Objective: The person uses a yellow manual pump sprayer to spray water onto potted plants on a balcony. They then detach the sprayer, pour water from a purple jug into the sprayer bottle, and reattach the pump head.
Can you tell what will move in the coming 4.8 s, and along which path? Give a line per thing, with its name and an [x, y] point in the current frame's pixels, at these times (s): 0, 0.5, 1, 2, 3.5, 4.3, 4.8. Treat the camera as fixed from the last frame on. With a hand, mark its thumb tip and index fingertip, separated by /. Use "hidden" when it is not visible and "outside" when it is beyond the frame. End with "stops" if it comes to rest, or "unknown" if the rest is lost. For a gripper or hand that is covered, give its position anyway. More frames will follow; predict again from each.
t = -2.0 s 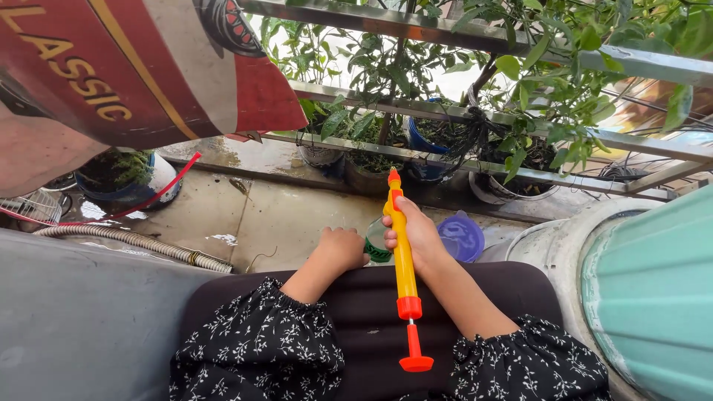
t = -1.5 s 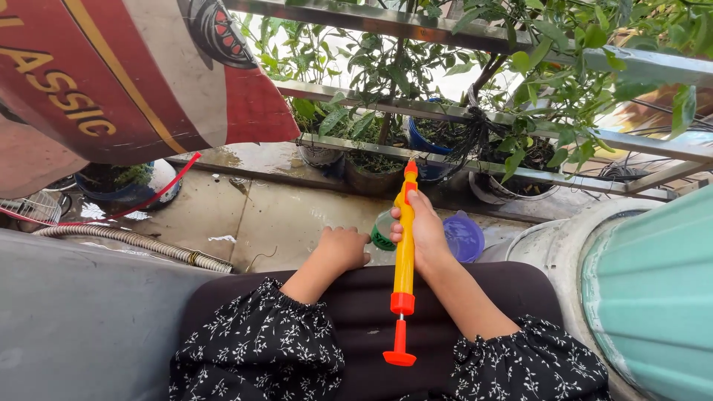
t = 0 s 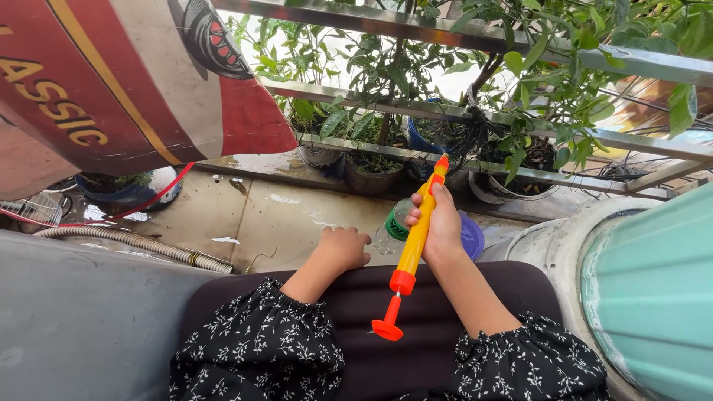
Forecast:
yellow and orange pump sprayer: [414, 245] [414, 243] [413, 246] [411, 250] [405, 263] stops
clear plastic bottle with green label: [397, 225] [397, 225] [398, 225] [394, 226] [378, 232] [375, 239] [375, 238]
right hand: [437, 185]/[429, 184] [440, 186]/[432, 186] [434, 183]/[422, 190] [426, 187]/[417, 189] [396, 193]/[390, 190] [383, 200]/[377, 195] [383, 199]/[378, 196]

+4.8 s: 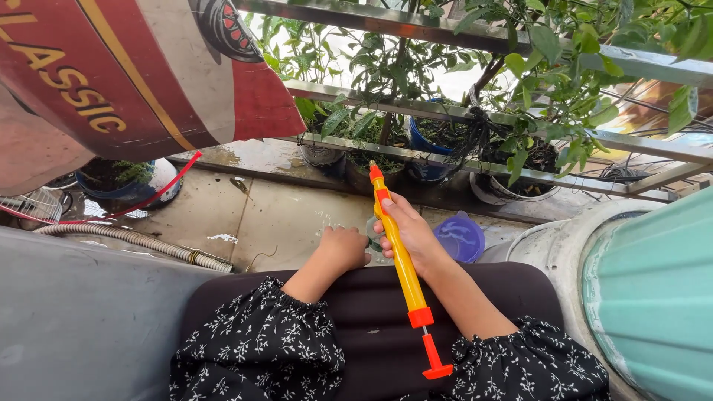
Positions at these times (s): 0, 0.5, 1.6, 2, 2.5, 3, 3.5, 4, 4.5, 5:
yellow and orange pump sprayer: [404, 267] [405, 267] [406, 264] [403, 273] [396, 294] [396, 297] [395, 295] [393, 292] stops
clear plastic bottle with green label: [375, 238] [379, 243] [380, 242] [370, 245] hidden hidden hidden [355, 252] stops
left hand: [368, 256]/[361, 247] [367, 256]/[359, 248] [369, 250]/[363, 234] [354, 171]/[355, 161] [312, 147]/[337, 143] [302, 144]/[338, 137] [309, 141]/[350, 138] [319, 141]/[344, 135] [316, 140]/[331, 132] [327, 148]/[359, 153]
right hand: [385, 199]/[379, 196] [394, 200]/[389, 199] [404, 198]/[401, 198] [385, 204]/[379, 201] [356, 230]/[346, 222] [355, 233]/[343, 224] [356, 230]/[346, 222] [364, 221]/[354, 219] stops

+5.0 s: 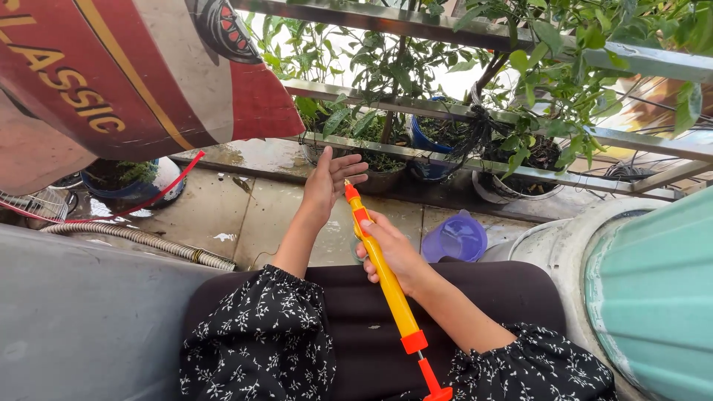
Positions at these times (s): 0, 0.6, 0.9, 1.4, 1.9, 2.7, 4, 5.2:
yellow and orange pump sprayer: [391, 287] [403, 269] [403, 267] [401, 271] [398, 271] [393, 269] [394, 268] [498, 220]
clear plastic bottle with green label: [358, 252] [376, 244] [377, 243] [371, 237] [369, 239] [376, 250] [377, 246] [440, 177]
left hand: [328, 148]/[360, 153] [345, 162]/[347, 153] [351, 166]/[351, 158] [353, 204]/[352, 185] [352, 224]/[353, 199] [378, 236]/[377, 219] [377, 231]/[376, 219] [372, 228]/[379, 205]
right hand: [365, 219]/[357, 216] [400, 200]/[395, 198] [400, 199]/[395, 198] [387, 202]/[380, 196] [387, 204]/[381, 197] [396, 203]/[392, 204] [394, 200]/[392, 199] [520, 149]/[497, 151]

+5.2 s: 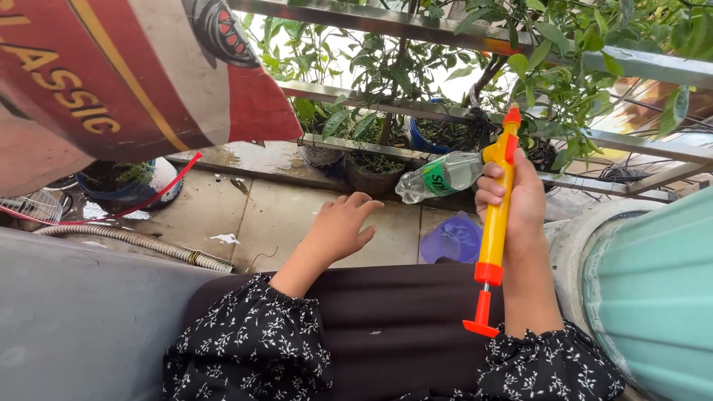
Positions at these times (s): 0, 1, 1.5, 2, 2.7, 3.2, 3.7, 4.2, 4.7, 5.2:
yellow and orange pump sprayer: [497, 221] [498, 219] [510, 216] [509, 211] [510, 201] [469, 226] [431, 248] [430, 258] [434, 255] [417, 246]
clear plastic bottle with green label: [439, 177] [482, 187] [475, 202] [471, 201] [505, 189] [427, 178] [338, 203] [324, 215] [325, 225] [316, 237]
left hand: [371, 229]/[378, 206] [368, 233]/[373, 214] [369, 235]/[374, 215] [369, 235]/[373, 217] [368, 235]/[373, 217] [386, 229]/[385, 184] [374, 210]/[377, 177] [362, 229]/[370, 191] [360, 243]/[373, 204] [337, 257]/[357, 224]
right hand: [519, 149]/[496, 152] [513, 153]/[510, 145] [538, 158]/[523, 162] [541, 163]/[525, 165] [570, 162]/[571, 159] [477, 156]/[470, 144] [402, 193]/[403, 177] [396, 190]/[394, 189] [392, 201]/[392, 195] [395, 225]/[390, 174]

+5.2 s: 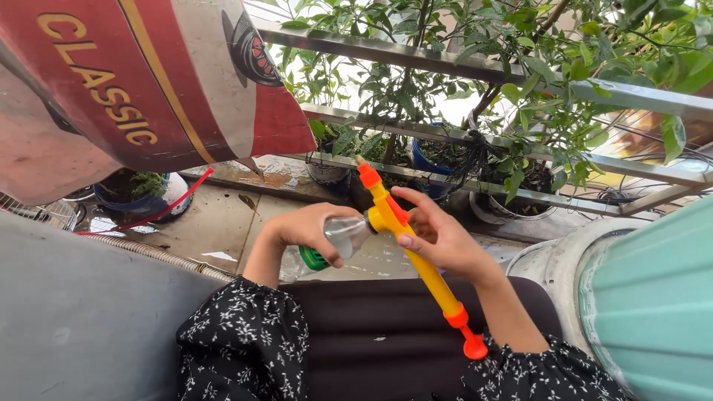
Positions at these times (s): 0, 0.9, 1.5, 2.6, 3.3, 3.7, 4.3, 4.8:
yellow and orange pump sprayer: [419, 258] [419, 204] [399, 206] [398, 283] [425, 261] [426, 258] [431, 254] [414, 200]
clear plastic bottle with green label: [323, 248] [329, 216] [326, 248] [351, 245] [338, 235] [327, 243] [332, 243] [328, 231]
left hand: [343, 268]/[362, 238] [362, 225]/[382, 201] [349, 267]/[371, 232] [366, 259]/[381, 229] [364, 249]/[369, 210] [345, 237]/[363, 222] [361, 250]/[366, 220] [353, 238]/[370, 212]
right hand: [398, 237]/[394, 190] [408, 209]/[412, 190] [388, 238]/[385, 212] [402, 231]/[385, 243] [391, 221]/[394, 193] [400, 236]/[393, 197] [401, 236]/[397, 194] [409, 214]/[373, 200]

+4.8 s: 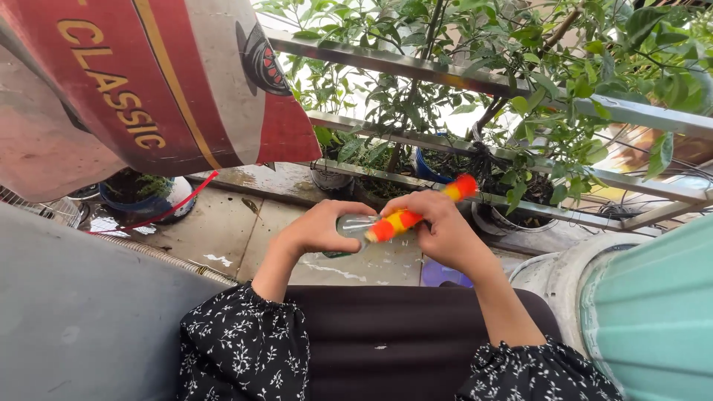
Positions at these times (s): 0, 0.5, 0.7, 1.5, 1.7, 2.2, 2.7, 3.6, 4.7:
yellow and orange pump sprayer: [421, 209] [414, 216] [411, 212] [423, 203] [430, 201] [492, 182] [503, 184] [390, 223] [340, 194]
clear plastic bottle with green label: [334, 238] [328, 239] [326, 239] [326, 261] [316, 261] [314, 226] [329, 230] [366, 260] [345, 244]
left hand: [359, 246]/[377, 220] [364, 249]/[374, 222] [371, 252]/[373, 222] [376, 257]/[373, 246] [365, 259]/[362, 244] [343, 225]/[331, 200] [360, 225]/[352, 202] [398, 255]/[382, 238] [363, 217]/[341, 205]
right hand: [416, 223]/[381, 209] [431, 215]/[421, 189] [422, 203]/[421, 203] [423, 240]/[422, 188] [436, 241]/[433, 191] [499, 219]/[501, 178] [500, 219]/[496, 197] [414, 231]/[400, 214] [428, 255]/[488, 244]

